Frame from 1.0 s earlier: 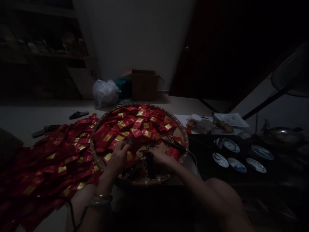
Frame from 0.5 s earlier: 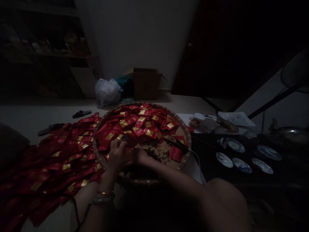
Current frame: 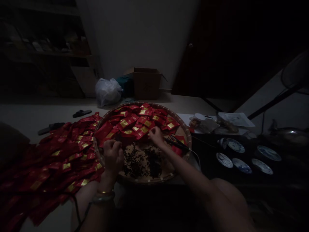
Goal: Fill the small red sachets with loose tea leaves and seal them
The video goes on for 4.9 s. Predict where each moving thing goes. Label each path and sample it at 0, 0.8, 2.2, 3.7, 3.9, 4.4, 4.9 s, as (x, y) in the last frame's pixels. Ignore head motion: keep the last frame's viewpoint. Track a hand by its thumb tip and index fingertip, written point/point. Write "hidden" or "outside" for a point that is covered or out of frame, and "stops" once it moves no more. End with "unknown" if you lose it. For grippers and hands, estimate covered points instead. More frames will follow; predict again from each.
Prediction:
red foil tea sachet: (117, 142) (120, 142) (148, 158) (136, 154) (141, 153) (140, 151) (142, 154)
left hand: (118, 146)/(122, 146) (121, 147)/(125, 147) (142, 155)/(146, 154) (135, 150)/(138, 151) (137, 152)/(139, 153) (135, 148)/(139, 149) (139, 151)/(143, 151)
right hand: (145, 134)/(144, 135) (140, 176)/(136, 172) (148, 144)/(146, 141) (129, 169)/(126, 168) (138, 168)/(135, 168) (151, 157)/(146, 146) (161, 171)/(151, 158)

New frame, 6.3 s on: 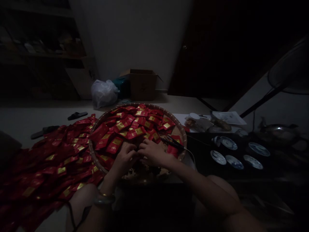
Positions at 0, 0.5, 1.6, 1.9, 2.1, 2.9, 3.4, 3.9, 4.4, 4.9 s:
red foil tea sachet: (138, 157) (139, 155) (139, 156) (142, 162) (141, 160) (140, 163) (145, 161) (143, 159) (144, 160) (145, 164)
left hand: (137, 155)/(137, 155) (142, 163)/(142, 152) (146, 163)/(143, 158) (143, 151)/(145, 150) (140, 148)/(142, 147) (141, 149)/(143, 150) (141, 150)/(141, 150) (147, 154)/(145, 151) (149, 164)/(149, 157) (151, 171)/(152, 165)
right hand: (140, 160)/(139, 157) (142, 158)/(142, 158) (141, 159)/(141, 157) (140, 150)/(143, 154) (141, 149)/(141, 149) (139, 154)/(142, 151) (142, 149)/(143, 149) (142, 146)/(142, 148) (138, 153)/(137, 150) (142, 167)/(144, 166)

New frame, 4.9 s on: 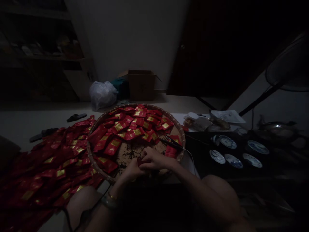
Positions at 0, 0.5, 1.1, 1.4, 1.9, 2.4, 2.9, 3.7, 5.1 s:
red foil tea sachet: (143, 165) (143, 162) (143, 161) (142, 159) (141, 158) (141, 159) (141, 156) (141, 159) (139, 161)
black corded handheld heat sealer: (171, 144) (171, 144) (171, 144) (170, 144) (164, 138) (148, 149) (155, 138) (149, 147) (148, 148)
left hand: (149, 172)/(150, 166) (149, 167)/(149, 166) (149, 168)/(148, 165) (149, 165)/(146, 162) (149, 163)/(146, 159) (148, 164)/(145, 160) (149, 165)/(145, 163) (150, 167)/(146, 163) (144, 155)/(142, 153)
right hand: (141, 168)/(142, 167) (140, 162)/(139, 155) (135, 157)/(137, 157) (156, 142)/(158, 135) (161, 144)/(159, 136) (147, 153)/(143, 148) (152, 144)/(149, 140) (147, 150)/(144, 145) (148, 151)/(144, 143)

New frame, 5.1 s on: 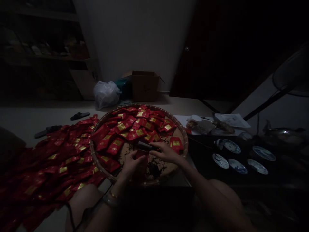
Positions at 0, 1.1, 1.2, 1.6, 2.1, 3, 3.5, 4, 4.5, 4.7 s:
black corded handheld heat sealer: (151, 149) (171, 150) stops
left hand: (147, 155)/(145, 153) (140, 148)/(144, 154) (141, 149)/(143, 150) (140, 152)/(137, 146) (138, 153)/(134, 144) (127, 148)/(124, 144) (130, 151)/(132, 147) (131, 152)/(134, 149) (142, 155)/(146, 151) (140, 153)/(143, 151)
right hand: (150, 151)/(147, 144) (145, 148)/(145, 151) (146, 148)/(145, 149) (147, 153)/(145, 144) (147, 152)/(146, 144) (157, 133)/(157, 134) (171, 140)/(174, 129) unknown

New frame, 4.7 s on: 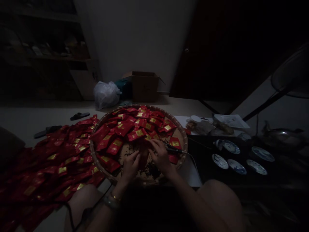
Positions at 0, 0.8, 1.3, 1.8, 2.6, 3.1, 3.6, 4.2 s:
red foil tea sachet: (144, 154) (138, 151) (145, 155) (143, 158) (146, 161) (150, 159) (147, 165) (141, 161)
left hand: (140, 154)/(143, 151) (138, 150)/(135, 148) (141, 155)/(145, 151) (140, 153)/(143, 151) (145, 158)/(146, 160) (149, 163)/(150, 153) (146, 164)/(147, 157) (140, 165)/(141, 156)
right hand: (150, 148)/(147, 139) (145, 154)/(145, 147) (150, 150)/(146, 141) (149, 151)/(144, 144) (146, 169)/(148, 170) (148, 156)/(144, 161) (147, 156)/(141, 159) (152, 162)/(151, 153)

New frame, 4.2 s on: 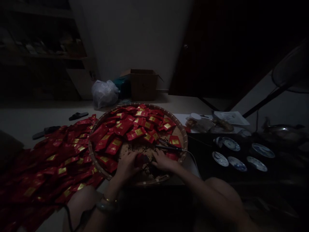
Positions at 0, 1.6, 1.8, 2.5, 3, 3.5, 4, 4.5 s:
red foil tea sachet: (141, 160) (146, 176) (144, 173) (137, 157) (136, 158) (136, 155) (142, 158) (145, 159)
left hand: (139, 164)/(140, 155) (148, 184)/(153, 168) (148, 180)/(151, 165) (140, 160)/(140, 148) (137, 162)/(142, 148) (136, 161)/(137, 151) (136, 155)/(138, 154) (138, 153)/(139, 153)

